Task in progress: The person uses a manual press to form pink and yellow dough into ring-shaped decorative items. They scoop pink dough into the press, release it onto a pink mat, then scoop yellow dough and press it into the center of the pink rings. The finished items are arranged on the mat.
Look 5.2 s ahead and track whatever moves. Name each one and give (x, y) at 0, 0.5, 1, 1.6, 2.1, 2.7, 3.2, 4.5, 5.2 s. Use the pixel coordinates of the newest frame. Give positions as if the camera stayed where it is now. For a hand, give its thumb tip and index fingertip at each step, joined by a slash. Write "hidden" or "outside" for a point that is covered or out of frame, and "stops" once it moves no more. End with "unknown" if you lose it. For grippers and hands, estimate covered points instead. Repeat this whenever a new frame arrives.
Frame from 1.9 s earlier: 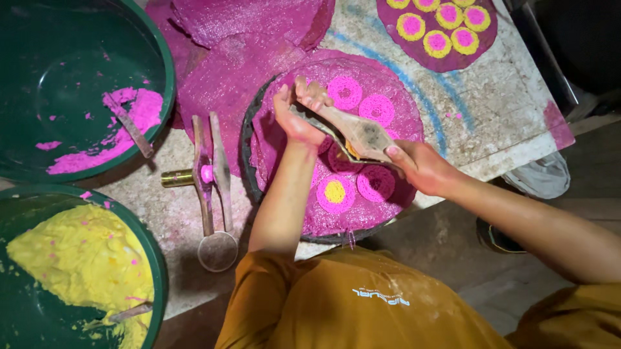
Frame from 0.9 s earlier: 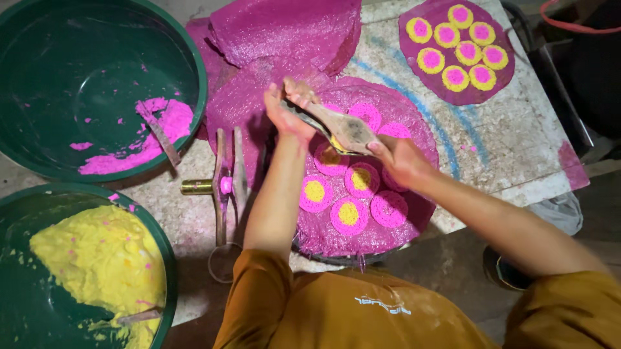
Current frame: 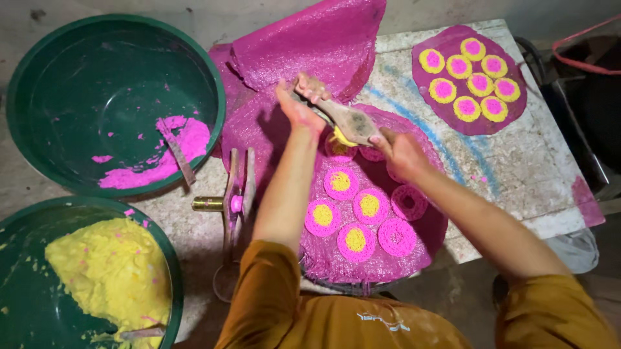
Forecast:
wooden dough press with brass nozzle (yellow dough): (349, 124) (231, 290) outside outside outside outside outside outside outside
wooden-handled spatula (yellow dough): (136, 334) (136, 334) (136, 334) (136, 334) (115, 310) (170, 315) (126, 328) (106, 278) (115, 233)
left hand: (282, 75)/(301, 88) (250, 313)/(256, 264) outside outside outside outside outside outside outside
right hand: (375, 138)/(379, 141) (298, 326)/(294, 259) outside outside (81, 331)/(96, 324) (150, 344)/outside outside outside (36, 333)/(12, 314)

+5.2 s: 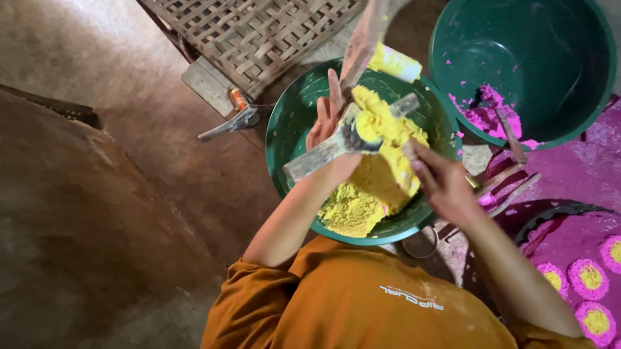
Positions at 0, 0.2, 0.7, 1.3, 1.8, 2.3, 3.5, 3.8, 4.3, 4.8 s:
wooden dough press with brass nozzle (yellow dough): (354, 124) (332, 111) (442, 198) (483, 292) (541, 308) (503, 231) (490, 178) (486, 173) (486, 174) (476, 171)
wooden-handled spatula (yellow dough): (398, 138) (371, 176) (380, 195) stops
gray press half with copper nozzle: (241, 117) (241, 117) (241, 117) (241, 117) (241, 117) (245, 126) (328, 127) (348, 137) (356, 146) (289, 97)
left hand: (361, 134)/(349, 95) (350, 118)/(337, 87) (402, 240)/(425, 215) (482, 311)/(488, 288) (494, 318)/(510, 285) (228, 132)/(227, 122) (283, 119)/(284, 123) (315, 125)/(313, 113) (319, 136)/(329, 123) (284, 130)/(290, 116)
right hand: (412, 166)/(409, 140) (393, 200)/(385, 177) (553, 172)/(551, 101) (523, 330)/(564, 308) outside/(509, 324) (478, 286)/(478, 242) (448, 224)/(453, 186) (446, 221)/(451, 184) (446, 221)/(447, 186) (441, 219)/(439, 188)

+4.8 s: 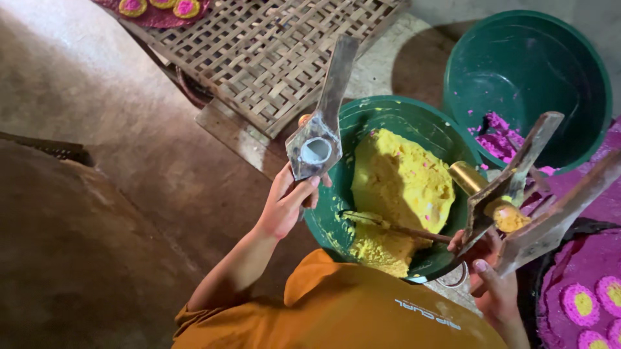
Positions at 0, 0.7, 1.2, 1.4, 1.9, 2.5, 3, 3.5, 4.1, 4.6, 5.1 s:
wooden dough press with brass nozzle (yellow dough): (507, 213) (497, 225) (605, 295) outside outside outside outside outside outside outside outside
gray press half with copper nozzle: (316, 145) (279, 137) (259, 174) hidden hidden hidden hidden hidden hidden hidden hidden
left hand: (314, 179)/(318, 164) (268, 163)/(267, 136) (287, 171)/(286, 143) (333, 202)/(331, 171) (563, 347)/(550, 305) outside outside outside outside outside outside
right hand: (476, 264)/(468, 228) (468, 275)/(462, 238) (574, 348)/(559, 294) outside outside outside outside outside outside outside outside

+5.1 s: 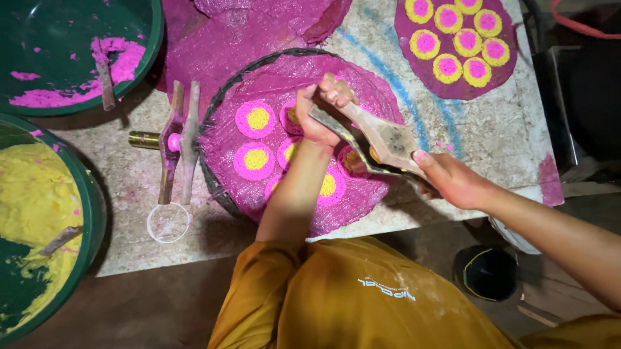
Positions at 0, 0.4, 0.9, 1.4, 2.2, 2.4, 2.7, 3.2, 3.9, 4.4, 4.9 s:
wooden dough press with brass nozzle (yellow dough): (381, 145) (392, 122) (379, 109) (355, 14) (331, 58) stops
round pink mat with yellow-centered pink rings: (303, 143) (303, 143) (303, 143) (303, 143) (286, 170) (290, 172) (287, 178) (280, 173) (422, 158) (455, 126) (468, 120)
left hand: (310, 85)/(321, 92) (316, 52)/(332, 56) (308, 51)/(321, 61) (202, 105)/(217, 91) (202, 149)/(198, 132) (214, 139)/(205, 121) (218, 126)/(215, 119) (211, 125)/(210, 118) (396, 86)/(399, 83) (441, 68)/(439, 58) (317, 125)/(313, 115)
right hand: (419, 153)/(418, 187) (431, 131)/(416, 165) (415, 121)/(417, 150) (386, 58)/(390, 69) (361, 120)/(362, 106) (359, 169)/(367, 154) (355, 179)/(365, 175) (348, 182)/(349, 180) (550, 155)/(541, 152) (554, 149)/(558, 143) (507, 143)/(513, 134)

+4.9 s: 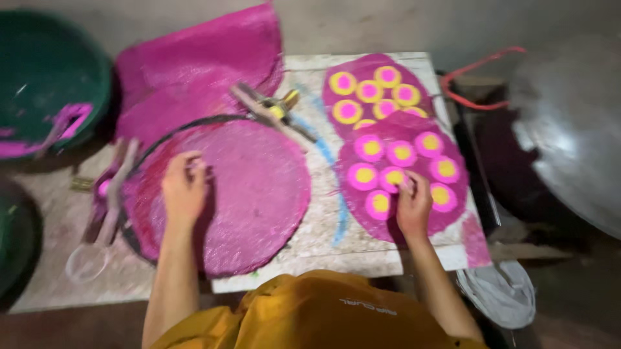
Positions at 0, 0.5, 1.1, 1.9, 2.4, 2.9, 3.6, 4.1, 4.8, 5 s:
wooden dough press with brass nozzle (yellow dough): (274, 112) (268, 109) (333, 94) (269, 142) (170, 217) (145, 217) (143, 214) (236, 184) (196, 223) (136, 320)
white plastic ring mold: (87, 263) (90, 276) (130, 253) (171, 220) (144, 230) (109, 244) (109, 244) (146, 238) (190, 172) (190, 172)
left hand: (200, 166)/(197, 158) (83, 278)/(51, 276) (75, 267)/(68, 269) (141, 218)/(130, 212) outside/(12, 183) outside/(8, 224) outside/(12, 208) (146, 256)/(86, 221) (151, 246)/(141, 192) (110, 319)/(131, 268)
right hand: (402, 184)/(407, 175) (282, 119)/(291, 119) (305, 145)/(321, 121) (232, 205)/(236, 179) (194, 217)/(209, 246) (130, 221)/(168, 233) (128, 219)/(154, 220) (231, 199)/(246, 219) (172, 270)/(193, 235) outside/(105, 299)

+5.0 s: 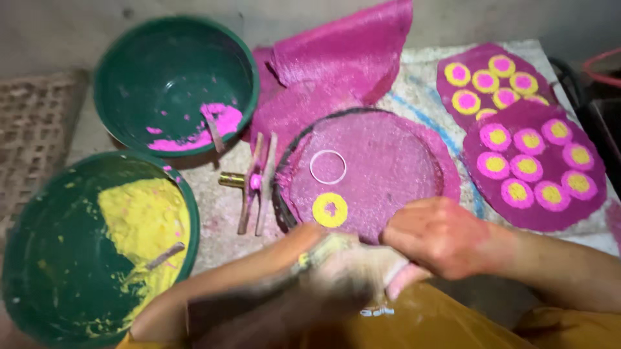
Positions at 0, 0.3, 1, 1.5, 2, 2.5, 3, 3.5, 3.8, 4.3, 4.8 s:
wooden dough press with brass nozzle (yellow dough): (335, 276) (358, 327) (217, 268) outside (7, 301) outside outside (41, 276) (36, 275) (27, 278) outside
wooden-handled spatula (yellow dough): (158, 260) (158, 260) (158, 260) (106, 241) (113, 247) (133, 268) (65, 235) (49, 262) (61, 271) (39, 259) (43, 252)
left hand: (331, 270)/(345, 228) (327, 319)/(343, 294) (218, 304)/(236, 304) (10, 300)/outside outside outside (6, 289)/outside (74, 276)/(54, 261) (74, 275)/(40, 254) (60, 279)/(13, 259) outside
right hand: (394, 298)/(394, 242) (395, 336)/(394, 293) (203, 213)/(178, 215) (126, 250)/(104, 246) (119, 242)/(116, 244) (128, 268)/(102, 280) (43, 233)/(41, 232) (47, 260)/(20, 259) (49, 271)/(39, 267) (26, 279)/(2, 273) (54, 264)/(51, 263)

